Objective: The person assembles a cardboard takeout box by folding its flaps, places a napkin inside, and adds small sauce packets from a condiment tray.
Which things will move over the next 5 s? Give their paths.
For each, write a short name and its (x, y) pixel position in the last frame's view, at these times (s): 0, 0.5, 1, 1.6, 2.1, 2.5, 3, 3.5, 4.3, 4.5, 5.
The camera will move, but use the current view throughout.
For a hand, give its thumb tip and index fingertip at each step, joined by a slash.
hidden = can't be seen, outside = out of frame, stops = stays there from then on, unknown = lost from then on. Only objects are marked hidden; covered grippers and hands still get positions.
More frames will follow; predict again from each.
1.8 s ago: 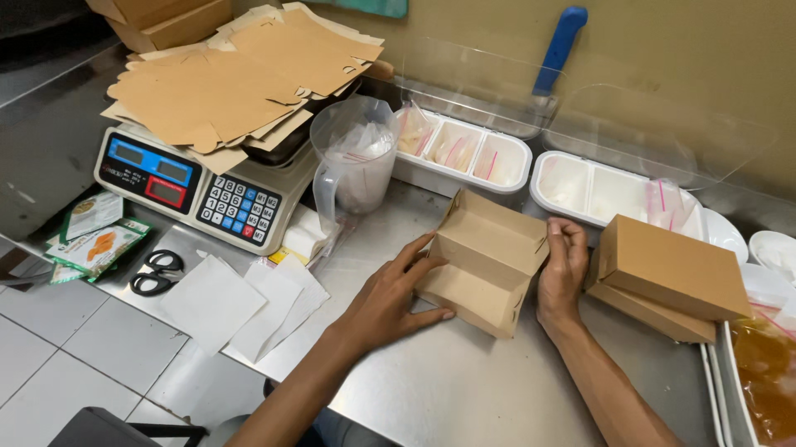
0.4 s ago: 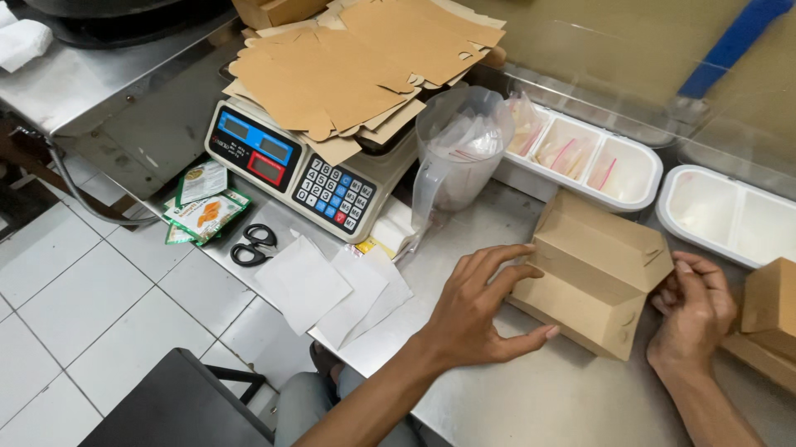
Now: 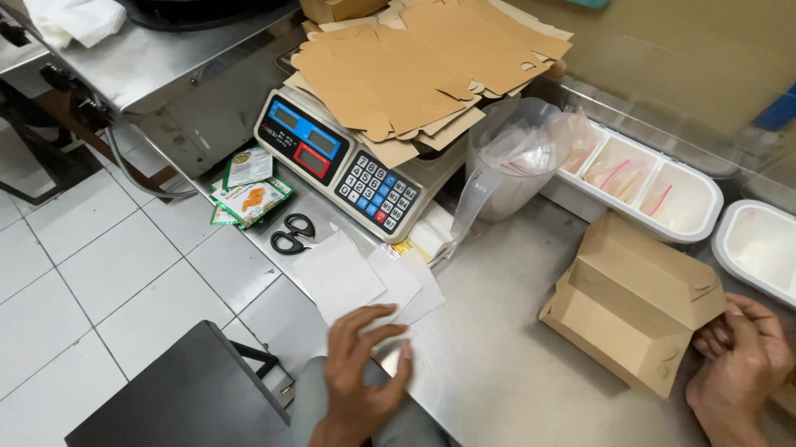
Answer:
white paper napkin: (338, 276) (334, 269) (326, 263) (534, 301) (673, 296) (660, 253) (635, 296) (626, 312) (635, 331) (639, 344) (632, 370)
left hand: (410, 344)/(405, 331) (369, 304)/(363, 294) (351, 288)/(351, 282) (491, 272)/(494, 279) (700, 257)/(673, 218) (665, 235)/(663, 230) (661, 280)/(661, 289) (615, 288)/(609, 283) (582, 292)/(609, 308) (587, 316)/(609, 335) (584, 334)/(609, 350)
right hand: (728, 312)/(730, 302) (717, 312)/(720, 302) (725, 317)/(743, 306) (768, 293)/(719, 243) (699, 257)/(687, 263) (718, 251)/(712, 244) (691, 298)/(693, 316) (686, 309)/(701, 339) (683, 317)/(703, 345) (679, 312)/(703, 346) (721, 327)/(696, 346)

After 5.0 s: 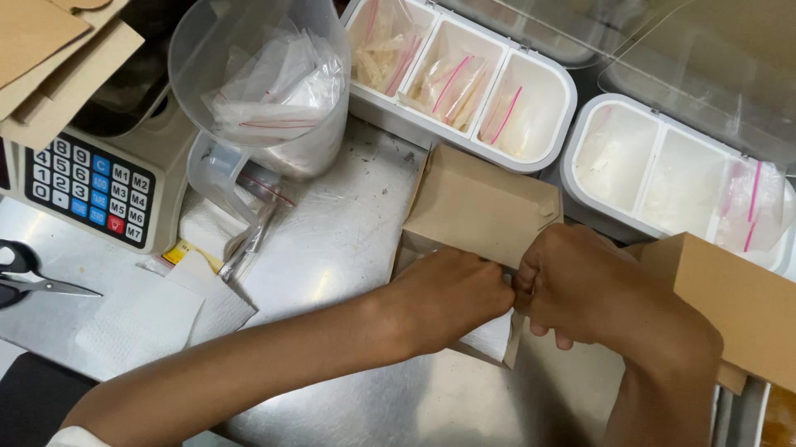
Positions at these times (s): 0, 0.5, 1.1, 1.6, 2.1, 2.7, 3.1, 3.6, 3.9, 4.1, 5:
white paper napkin: (488, 333) (491, 338) (489, 330) (491, 335) (496, 337) (498, 339) (494, 331) (467, 321) stops
thin white napkin sheets: (159, 317) (159, 317) (159, 317) (159, 317) (159, 317) (159, 317) (159, 317) (159, 317) (159, 317) (159, 317) (236, 375)
left hand: (440, 300)/(464, 316) (479, 300)/(482, 307) (453, 295)/(475, 310) (451, 304)/(458, 320) (483, 314)/(483, 311) (493, 332)/(499, 291) (458, 302)/(476, 310) (506, 401)/(479, 364) (209, 424)/(230, 367) (53, 424)/(12, 391) outside/(136, 433)
right hand: (561, 310)/(535, 335) (547, 293)/(541, 299) (555, 282)/(550, 276) (545, 277)/(548, 270) (546, 276)/(545, 260) (544, 275)/(543, 256) (552, 276)/(549, 255) (529, 296)/(526, 264) (519, 288)/(515, 260) (510, 278)/(507, 244) (372, 392)/(340, 332)

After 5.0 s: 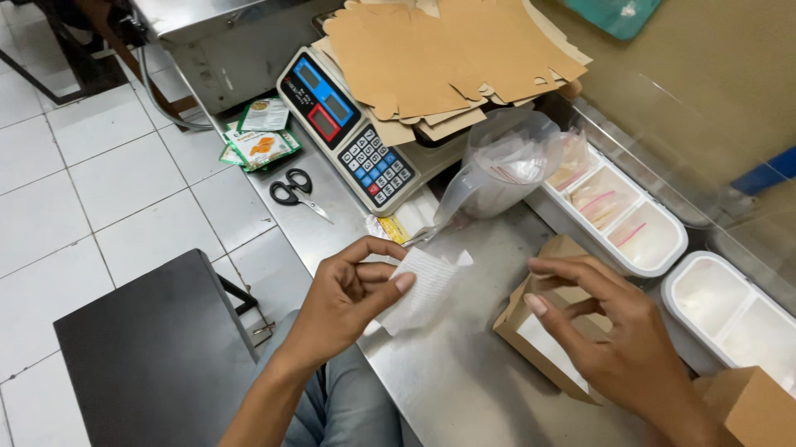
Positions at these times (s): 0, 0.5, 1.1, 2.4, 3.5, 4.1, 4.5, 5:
thin white napkin sheets: (420, 288) (470, 337) (394, 321) (338, 271) (383, 323) (389, 278) (413, 252) (413, 252)
folded white textured napkin: (417, 212) (417, 212) (417, 212) (405, 243) (619, 205) (622, 210) (687, 220) (792, 221)
clear packet with yellow label: (394, 230) (394, 230) (394, 230) (394, 230) (411, 249) (451, 248) stops
left hand: (408, 279)/(407, 268) (477, 334)/(471, 292) (376, 294)/(379, 292) (316, 249)/(322, 240) (380, 285)/(389, 270) (392, 250)/(411, 233) (476, 240)/(484, 216) outside
right hand: (533, 306)/(526, 270) (499, 331)/(502, 327) (458, 305)/(456, 295) (406, 274)/(419, 269) (649, 245)/(649, 250) (665, 258)/(660, 256) (742, 280)/(715, 269) outside

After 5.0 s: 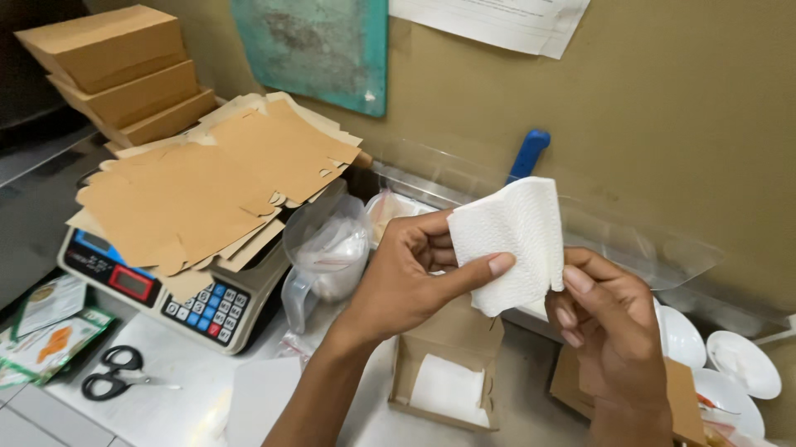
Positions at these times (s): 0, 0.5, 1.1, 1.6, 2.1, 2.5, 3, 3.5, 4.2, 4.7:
folded white textured napkin: (507, 246) (516, 211) (514, 229) (532, 235) (517, 237) (505, 249) (494, 260) (426, 361) (323, 381) (323, 381)
white napkin piece: hidden hidden hidden hidden hidden hidden hidden (567, 281) (446, 326) (451, 352)
left hand: (507, 264)/(510, 237) (499, 233)/(517, 219) (501, 235)/(487, 199) (478, 219)/(500, 200) (467, 232)/(476, 222) (458, 231)/(442, 255) (458, 241)/(431, 270) (429, 364)/(385, 347) (430, 380)/(439, 293) (432, 340)/(432, 316)
right hand: (575, 275)/(548, 257) (512, 262)/(540, 226) (521, 261)/(562, 213) (579, 243)/(558, 234) (634, 243)/(619, 239) (633, 248)/(631, 252) (655, 256)/(642, 273) (601, 269)/(601, 260) (460, 306)/(459, 312) (476, 352)/(502, 372)

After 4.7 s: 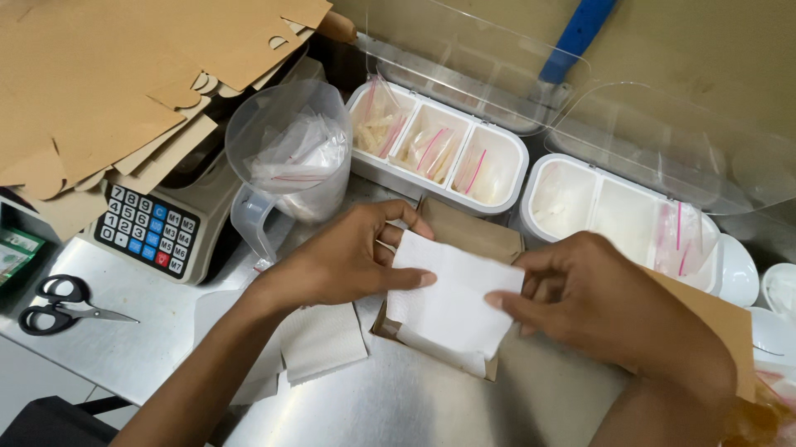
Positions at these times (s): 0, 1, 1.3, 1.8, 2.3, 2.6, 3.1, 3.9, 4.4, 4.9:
open cardboard takeout box: (450, 279) (450, 279) (450, 279) (439, 284) (437, 292) (439, 293) (446, 296) (437, 297) (440, 297) (437, 303)
white napkin piece: (453, 296) (431, 337) (436, 341) (426, 319) (427, 328) (428, 338) (436, 347) (407, 326) (412, 328) (411, 333)
left hand: (429, 281)/(431, 249) (390, 311)/(397, 333) (387, 309)/(396, 338) (418, 346)/(385, 328) (432, 386)/(373, 350) (377, 307)/(390, 323) (400, 319)/(395, 336) (359, 324)/(357, 304) (384, 316)/(373, 290) (384, 302)/(377, 277)
right hand: (486, 296)/(518, 323) (446, 327)/(466, 332) (478, 304)/(485, 319) (434, 305)/(436, 234) (441, 298)/(442, 244) (438, 300)/(441, 245) (448, 300)/(442, 251) (406, 310)/(425, 231) (417, 298)/(426, 230) (408, 302)/(419, 236)

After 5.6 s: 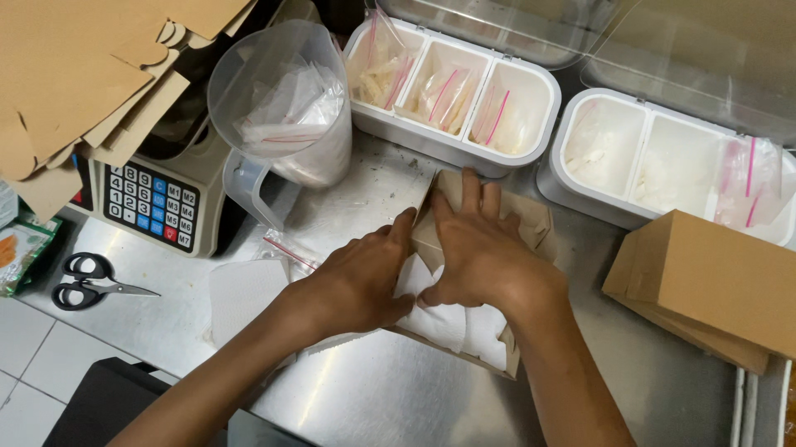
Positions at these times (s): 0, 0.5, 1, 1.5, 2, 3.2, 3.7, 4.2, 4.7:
open cardboard takeout box: (466, 271) (463, 261) (462, 248) (466, 246) (461, 241) (460, 238) (458, 245) (457, 247) (464, 250)
white paper napkin: (485, 333) (483, 328) (483, 328) (483, 318) (482, 309) (486, 310) (482, 305) (497, 306) (505, 310)
white napkin piece: (435, 313) (435, 297) (409, 282) (407, 277) (430, 272) (432, 274) (449, 283) (447, 285) (453, 289)
left hand: (400, 299)/(407, 220) (386, 289)/(399, 213) (391, 293)/(390, 218) (380, 290)/(393, 223) (385, 276)/(380, 217) (392, 287)/(388, 239) (446, 306)/(415, 284) (425, 330)/(417, 308) (454, 338)/(416, 310)
right hand: (424, 307)/(437, 198) (445, 248)/(440, 198) (427, 292)/(422, 313) (419, 288)/(442, 312) (489, 286)/(493, 304) (509, 277)/(496, 289) (490, 255)/(518, 281) (483, 251)/(504, 236) (478, 248)/(505, 221)

